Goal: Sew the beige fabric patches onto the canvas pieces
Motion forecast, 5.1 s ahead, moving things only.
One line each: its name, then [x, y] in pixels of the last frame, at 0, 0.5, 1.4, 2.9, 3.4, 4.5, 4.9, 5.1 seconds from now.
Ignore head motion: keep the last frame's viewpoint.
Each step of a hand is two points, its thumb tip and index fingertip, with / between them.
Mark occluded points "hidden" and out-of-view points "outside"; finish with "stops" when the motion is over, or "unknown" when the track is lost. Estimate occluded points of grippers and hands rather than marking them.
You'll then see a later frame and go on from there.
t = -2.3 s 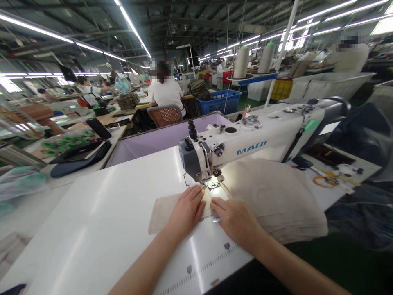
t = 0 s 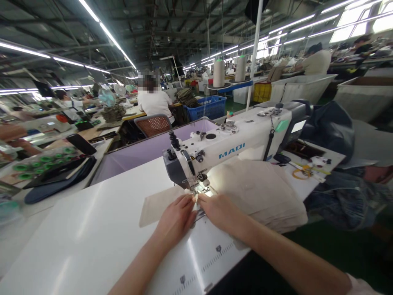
beige fabric patch: [167, 202] [166, 199] [165, 199] [203, 245] stops
metal thread snips: [202, 213] [206, 229] [205, 230] [211, 237] stops
left hand: [196, 211]/[199, 204] [195, 209]/[199, 200] [195, 206]/[196, 195] [200, 222]/[200, 206] [202, 221]/[201, 206] [204, 231]/[209, 218] [205, 227]/[201, 207] [203, 224]/[199, 204]
right hand: [205, 206]/[202, 207] [207, 223]/[205, 221] [205, 222]/[204, 221] [212, 227]/[211, 229] [213, 228]/[210, 229] [216, 229]/[210, 227] stops

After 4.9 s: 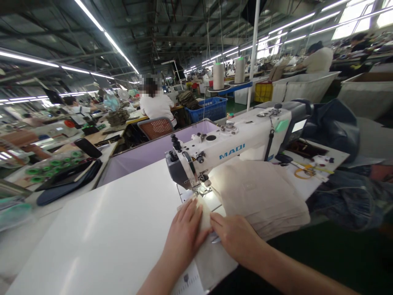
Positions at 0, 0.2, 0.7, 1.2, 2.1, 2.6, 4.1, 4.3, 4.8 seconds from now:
beige fabric patch: [209, 246] [207, 245] [182, 204] [159, 205] [158, 203] [196, 250] [203, 247] [204, 245] [205, 237]
metal thread snips: [216, 238] [215, 238] [214, 242] [209, 244] [210, 243] [211, 240] [213, 240] [212, 237] [212, 235]
left hand: [207, 227]/[203, 207] [206, 224]/[201, 205] [193, 215]/[191, 204] [189, 191]/[189, 196] [188, 191]/[188, 195] [190, 214]/[194, 206] [202, 216]/[201, 202] [201, 214]/[201, 200] [203, 231]/[206, 215]
right hand: [218, 230]/[213, 230] [218, 230]/[212, 228] [215, 235]/[210, 233] [211, 238]/[207, 236] [209, 236]/[206, 235] [210, 231]/[205, 228] [213, 232]/[209, 227] [213, 231]/[210, 227] [216, 228]/[210, 224]

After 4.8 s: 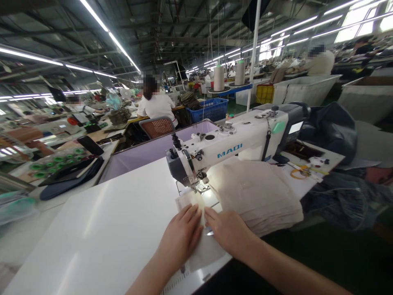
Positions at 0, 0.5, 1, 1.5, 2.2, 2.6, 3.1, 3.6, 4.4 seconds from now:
beige fabric patch: [202, 231] [198, 220] [196, 222] [180, 212] [155, 165] stops
beige fabric patch: hidden hidden hidden hidden [244, 189] [244, 185] [242, 184] [242, 191] [182, 248]
metal thread snips: [209, 231] [203, 215] [203, 213] [211, 244] [237, 217] [240, 207] [238, 203] [233, 224] [230, 271]
left hand: [200, 226]/[204, 212] [195, 212]/[198, 203] [196, 211]/[199, 201] [194, 239]/[192, 215] [176, 206]/[183, 194] [200, 221]/[211, 209] [216, 213]/[223, 193] [216, 215]/[227, 194] [145, 287]/[155, 275]
right hand: [213, 224]/[207, 220] [206, 211]/[204, 211] [207, 209]/[204, 211] [209, 234]/[209, 242] [237, 216]/[227, 206] [243, 207]/[235, 210] [235, 202]/[236, 207] [235, 219]/[228, 221] [221, 267]/[213, 267]

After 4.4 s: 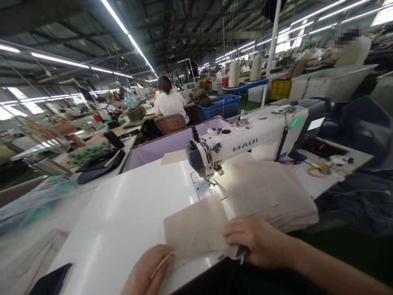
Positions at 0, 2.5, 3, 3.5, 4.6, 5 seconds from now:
beige fabric patch: [198, 229] [194, 226] [195, 228] [197, 228] [203, 192] [203, 192]
metal thread snips: [242, 253] [219, 215] [224, 217] [225, 217] [213, 215] [214, 213]
left hand: [169, 256]/[175, 249] [171, 229]/[166, 241] [169, 229]/[166, 241] [168, 229]/[166, 233] [203, 183]/[203, 181] [202, 182]/[201, 182]
right hand: [234, 249]/[227, 248] [219, 217]/[212, 217] [217, 215]/[212, 216] [217, 215]/[213, 216] [216, 212]/[214, 210] [215, 209]/[213, 204]

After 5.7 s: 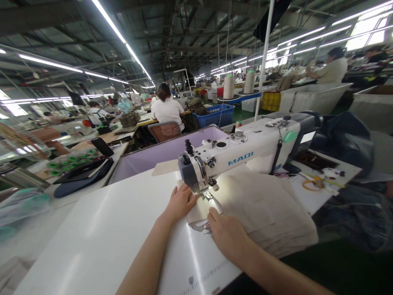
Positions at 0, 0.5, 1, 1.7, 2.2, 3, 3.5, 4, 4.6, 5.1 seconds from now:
beige fabric patch: [196, 208] [196, 203] [193, 198] [188, 192] [186, 192] [178, 226] [177, 218] [173, 207] [171, 207] [180, 224]
metal thread snips: [208, 229] [210, 235] [206, 223] [207, 238] [207, 236] [213, 233] [210, 224] [207, 216] [207, 238] [211, 231]
left hand: [196, 195]/[194, 196] [205, 218]/[211, 219] [201, 218]/[209, 211] [200, 209]/[206, 200] [198, 209]/[202, 201] [207, 232]/[215, 218] [205, 224]/[211, 214] [201, 209]/[204, 202] [200, 208]/[203, 199] [185, 203]/[193, 200]
right hand: [213, 224]/[210, 222] [216, 226]/[209, 221] [213, 218]/[207, 215] [209, 233]/[206, 220] [210, 233]/[208, 225] [222, 228]/[214, 225] [217, 221]/[214, 224] [213, 212]/[210, 214] [213, 233]/[206, 220] [218, 228]/[208, 219]

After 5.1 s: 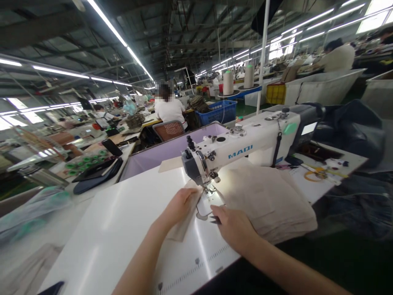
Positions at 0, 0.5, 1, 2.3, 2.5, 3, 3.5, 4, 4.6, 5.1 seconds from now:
beige fabric patch: [186, 215] [199, 220] [181, 225] [181, 212] [180, 212] [183, 212] [182, 205] [179, 193] [178, 206] [214, 234]
metal thread snips: [215, 220] [220, 214] [221, 235] [215, 218] [214, 218] [217, 222] [213, 214] [210, 208] [211, 220] [216, 223]
left hand: [190, 196]/[197, 193] [180, 212]/[177, 215] [210, 218]/[214, 208] [209, 206]/[212, 195] [209, 206]/[212, 195] [210, 217]/[217, 206] [209, 214]/[217, 207] [204, 198]/[209, 196] [204, 201]/[208, 199] [208, 214]/[214, 206]
right hand: [221, 217]/[211, 210] [225, 216]/[214, 216] [223, 227]/[218, 229] [220, 214]/[216, 216] [219, 213]/[214, 214] [224, 217]/[216, 215] [219, 212]/[215, 213] [216, 203]/[212, 206] [220, 217]/[212, 211] [225, 218]/[219, 218]

